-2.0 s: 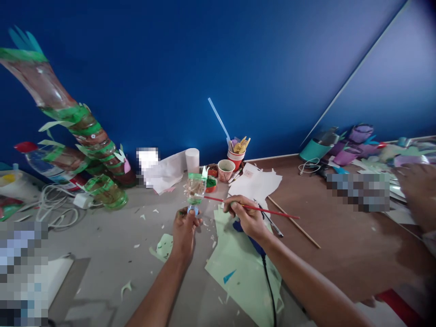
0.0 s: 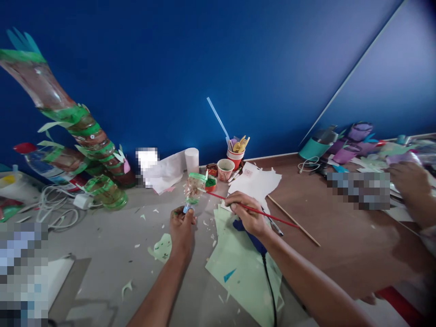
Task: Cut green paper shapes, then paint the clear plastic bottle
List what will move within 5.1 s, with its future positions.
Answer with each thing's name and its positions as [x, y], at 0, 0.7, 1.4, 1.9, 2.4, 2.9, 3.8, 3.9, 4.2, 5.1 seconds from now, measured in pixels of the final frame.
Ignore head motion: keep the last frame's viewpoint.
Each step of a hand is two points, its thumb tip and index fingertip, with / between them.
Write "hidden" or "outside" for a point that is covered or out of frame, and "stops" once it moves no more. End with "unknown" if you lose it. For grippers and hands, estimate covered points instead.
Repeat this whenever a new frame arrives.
long red paintbrush: [248, 208] [245, 197] [244, 195] [247, 200] [247, 194] [245, 192] [246, 196] [245, 199] [243, 201] [248, 195]
right hand: [232, 204]/[224, 206] [234, 197]/[228, 197] [236, 195]/[229, 194] [235, 198]/[228, 196] [239, 194]/[234, 191] [241, 192]/[236, 190] [236, 196]/[230, 196] [235, 198]/[229, 198] [233, 200]/[226, 201] [239, 195]/[233, 195]

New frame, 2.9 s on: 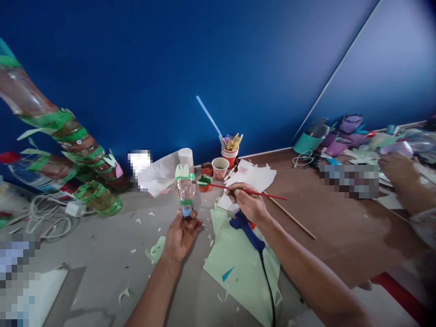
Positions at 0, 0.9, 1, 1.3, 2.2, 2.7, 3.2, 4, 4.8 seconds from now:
long red paintbrush: [238, 190] [240, 195] [239, 198] [237, 200] [242, 193] [242, 189] [240, 194] [242, 189] [238, 195]
right hand: [235, 191]/[229, 189] [230, 195]/[224, 195] [229, 197]/[223, 197] [227, 199]/[221, 200] [233, 194]/[227, 194] [236, 190]/[232, 189] [232, 194]/[228, 194] [234, 191]/[230, 190] [231, 195]/[227, 195]

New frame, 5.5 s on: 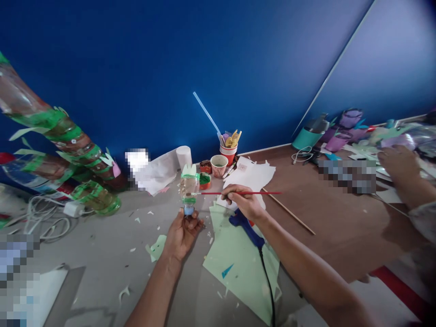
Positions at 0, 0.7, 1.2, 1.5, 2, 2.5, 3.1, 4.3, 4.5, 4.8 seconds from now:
right hand: [229, 194]/[223, 194] [231, 192]/[225, 190] [223, 202]/[220, 204] [227, 200]/[223, 200] [225, 200]/[221, 200] [228, 196]/[224, 195] [232, 191]/[230, 190] [231, 197]/[228, 198] [235, 193]/[232, 192] [234, 192]/[233, 191]

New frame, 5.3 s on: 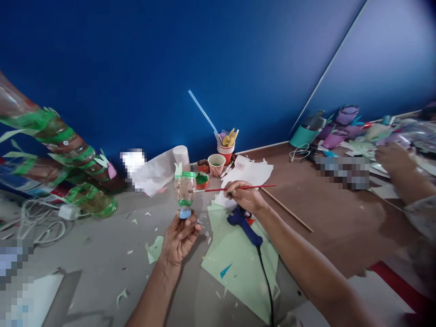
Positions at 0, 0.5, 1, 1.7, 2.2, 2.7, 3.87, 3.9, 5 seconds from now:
small clear bottle top with green trim and blue cap: [185, 192] [192, 191] [186, 191] [186, 191] [186, 191] [187, 192] [201, 197] [201, 198] [175, 190]
long red paintbrush: [236, 188] [237, 190] [243, 182] [240, 183] [237, 185] [243, 179] [231, 201] [231, 201] [240, 195]
left hand: [182, 214]/[185, 218] [184, 211]/[188, 217] [182, 213]/[186, 215] [185, 213]/[185, 216] [184, 214]/[185, 216] [184, 212]/[190, 215] [195, 212]/[202, 224] [195, 212]/[203, 224] [180, 213]/[183, 211]
right hand: [233, 192]/[230, 191] [231, 195]/[228, 195] [239, 185]/[237, 184] [235, 188]/[232, 187] [235, 188]/[233, 187] [241, 182]/[240, 180] [213, 205]/[204, 188] [213, 205]/[204, 189] [228, 186]/[222, 193]

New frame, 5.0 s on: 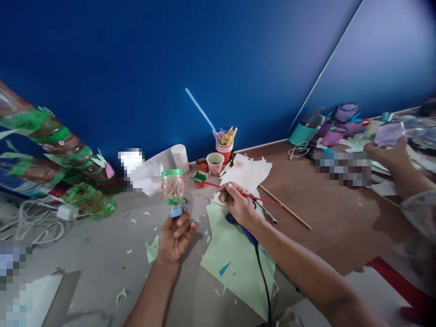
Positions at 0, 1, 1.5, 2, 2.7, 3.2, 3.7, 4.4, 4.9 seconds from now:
long red paintbrush: [238, 193] [225, 199] [231, 195] [232, 191] [232, 190] [230, 190] [229, 193] stops
right hand: [227, 185]/[221, 192] [219, 193]/[214, 198] [221, 191]/[215, 195] [224, 188]/[219, 193] [228, 185]/[222, 189] [226, 185]/[221, 188] stops

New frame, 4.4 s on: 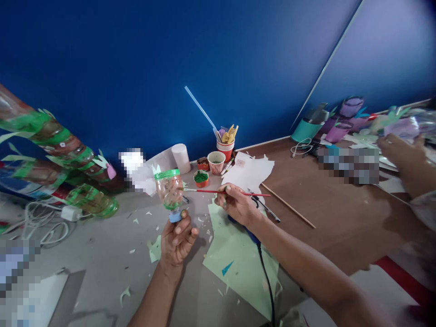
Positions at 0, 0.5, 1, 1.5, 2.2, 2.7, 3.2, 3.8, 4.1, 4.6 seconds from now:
small clear bottle top with green trim and blue cap: [170, 193] [169, 192] [174, 192] [176, 192] [181, 192] stops
long red paintbrush: [229, 193] [229, 192] [232, 188] [232, 191] [236, 190] [241, 187] stops
left hand: [180, 217]/[179, 217] [180, 216]/[178, 217] [182, 217]/[183, 217] [184, 215]/[188, 216] [184, 213]/[193, 214] [186, 212]/[195, 216] [187, 207]/[195, 216] [185, 210]/[193, 215] stops
right hand: [226, 187]/[221, 191] [226, 186]/[220, 190] [230, 183]/[224, 186] [229, 187]/[222, 190] [230, 185]/[224, 190] [233, 183]/[226, 187] [233, 181]/[226, 186] [235, 178]/[230, 182] [236, 178]/[230, 181] [233, 181]/[227, 186]

